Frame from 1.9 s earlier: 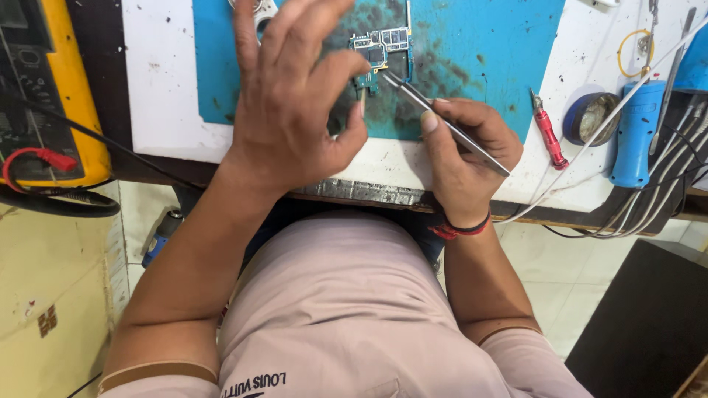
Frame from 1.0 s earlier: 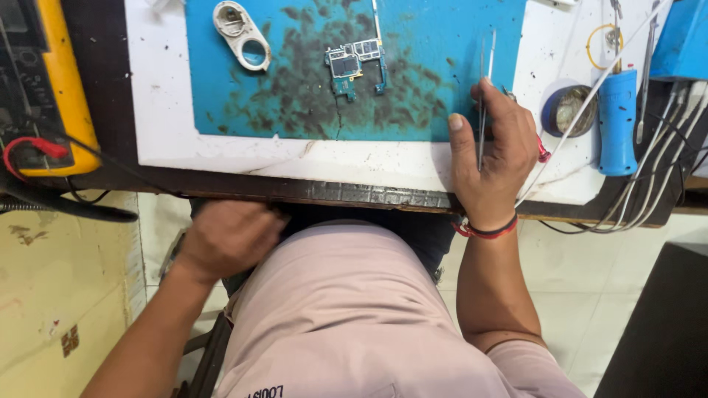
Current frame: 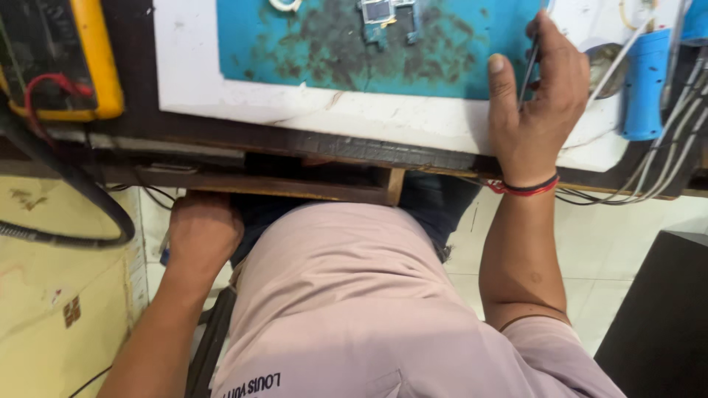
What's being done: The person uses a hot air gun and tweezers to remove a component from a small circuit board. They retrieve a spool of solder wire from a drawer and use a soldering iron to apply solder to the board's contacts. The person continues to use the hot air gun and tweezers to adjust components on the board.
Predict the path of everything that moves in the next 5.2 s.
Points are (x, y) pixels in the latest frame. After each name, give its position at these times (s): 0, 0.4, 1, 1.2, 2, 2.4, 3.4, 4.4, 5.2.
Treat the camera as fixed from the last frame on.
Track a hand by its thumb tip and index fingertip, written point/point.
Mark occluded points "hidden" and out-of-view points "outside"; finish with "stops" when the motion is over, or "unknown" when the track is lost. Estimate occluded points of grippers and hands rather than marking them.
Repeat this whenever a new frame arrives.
metal tweezers: (533, 55) (535, 18) stops
wooden desk drawer: (249, 179) (245, 168) (249, 161) (252, 167) (232, 153) (219, 181) (229, 181) stops
brown leather wallet: hidden (340, 152) (340, 152) (340, 152) (340, 152) (340, 152) (328, 160) (483, 154) (429, 144)
left hand: (232, 206)/(226, 196) (266, 217)/(252, 200) (303, 193)/(287, 158) (306, 191)/(292, 172) (320, 181)/(301, 166) (303, 214)/(295, 204) (241, 207)/(229, 192) (342, 211)/(305, 188) (342, 219)/(310, 166)
right hand: (496, 55)/(543, 16) (491, 59)/(531, 28) (495, 63)/(524, 40) (494, 65)/(524, 42) (510, 51)/(536, 34) (505, 72)/(528, 60) (341, 181)/(338, 155) (495, 173)/(495, 155) (452, 159)/(459, 152)

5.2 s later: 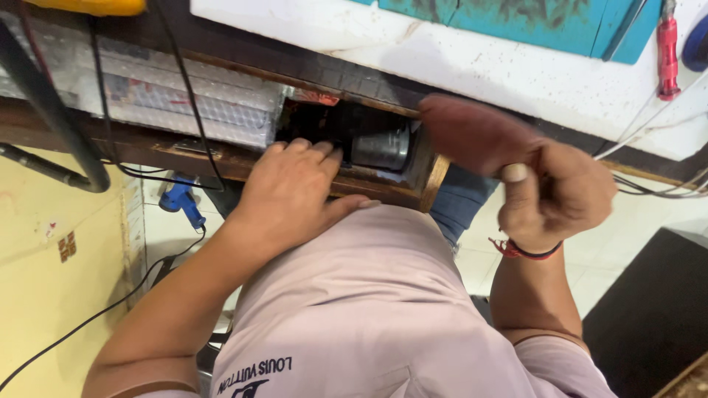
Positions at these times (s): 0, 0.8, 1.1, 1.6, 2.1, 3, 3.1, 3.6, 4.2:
wooden desk drawer: (234, 138) (203, 127) (213, 110) hidden hidden hidden hidden hidden hidden
brown leather wallet: (481, 135) (323, 126) hidden hidden hidden hidden hidden hidden hidden
white spool of solder wire: hidden hidden hidden hidden outside outside (480, 5) outside outside
left hand: (363, 208)/(332, 142) (343, 160)/(337, 150) (354, 144)/(337, 112) (347, 133)/(348, 113) (356, 70)/(349, 48) (374, 87)/(386, 87) (439, 39)/outside (472, 1)/outside (466, 7)/outside
right hand: (514, 157)/(522, 150) (424, 112)/(430, 100) unknown

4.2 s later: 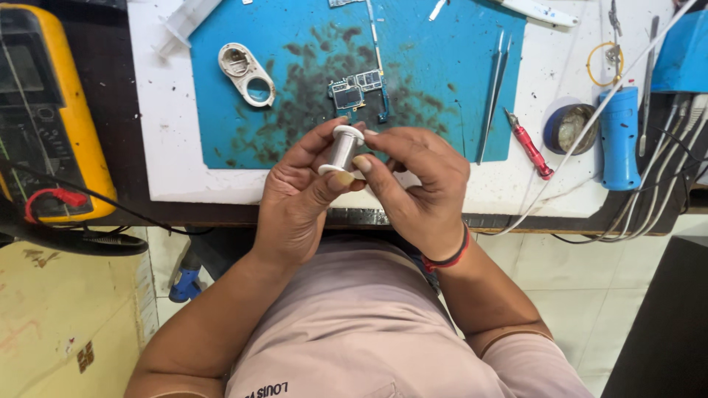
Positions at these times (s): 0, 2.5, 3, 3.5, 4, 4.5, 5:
white spool of solder wire: (342, 153) (375, 294) (266, 116) (284, 121) (281, 125) (318, 134) (318, 138)
dark grey soldering iron: hidden (456, 49) (398, 113) (614, 140) (494, 166) (424, 182) (415, 175)
left hand: (345, 181)/(344, 124) (371, 319)/(388, 262) (293, 140)/(264, 104) (306, 141)/(277, 99) (306, 142)/(278, 105) (337, 150)/(314, 113) (336, 150)/(317, 118)
right hand: (365, 160)/(373, 140) outside/(426, 9) (373, 148)/(379, 130) (595, 197)/(656, 107) outside/(683, 155) (396, 157)/(405, 147) (386, 159)/(397, 148)

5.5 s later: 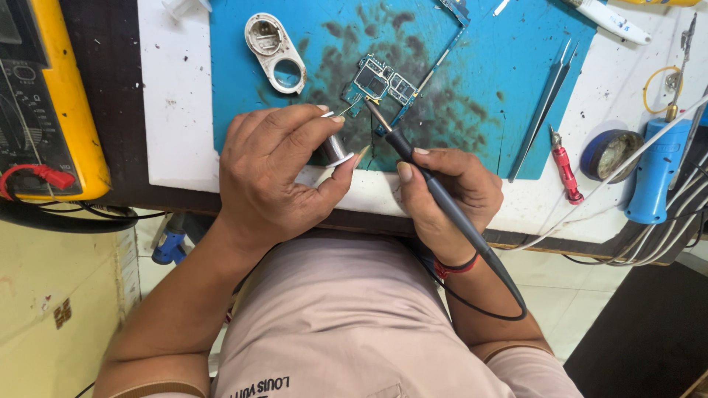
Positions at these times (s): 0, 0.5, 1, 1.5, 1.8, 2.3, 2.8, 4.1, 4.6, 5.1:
white spool of solder wire: (333, 140) (331, 139) (327, 139) (280, 59) (232, 51) stops
left hand: (350, 157)/(337, 122) (349, 155)/(335, 122) (346, 154)/(329, 120) (310, 95)/(294, 45) (335, 120)/(327, 89) (336, 128)/(334, 97) (335, 129)/(333, 103) stops

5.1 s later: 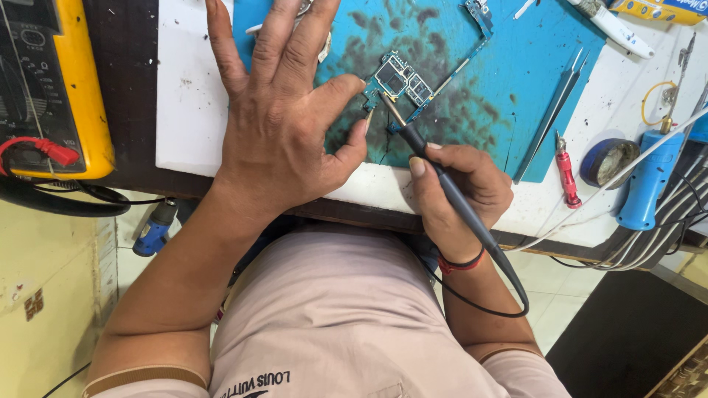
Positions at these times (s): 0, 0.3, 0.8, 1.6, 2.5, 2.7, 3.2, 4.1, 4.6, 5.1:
dark grey soldering iron: (448, 186) (448, 186) (448, 186) (448, 189) (449, 189) (450, 188) (451, 189) (446, 191) (453, 170) (496, 181)
right hand: (418, 162)/(432, 152) (419, 163)/(432, 153) (420, 162)/(432, 153) (418, 163)/(431, 154) (419, 164)/(432, 155) (421, 163)/(433, 154) (421, 163)/(434, 154) (420, 165)/(432, 156) (430, 148)/(452, 117) (477, 148)/(476, 129)

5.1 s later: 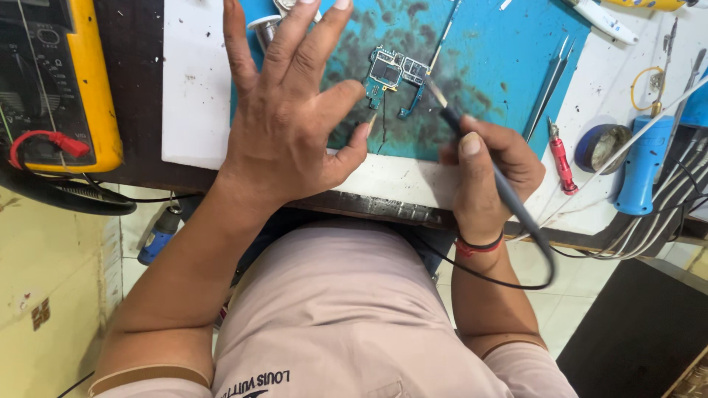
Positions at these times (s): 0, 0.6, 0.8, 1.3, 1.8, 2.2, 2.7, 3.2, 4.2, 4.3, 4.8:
dark grey soldering iron: (489, 168) (461, 166) stops
right hand: (470, 137)/(468, 119) (427, 141)/(441, 134) stops

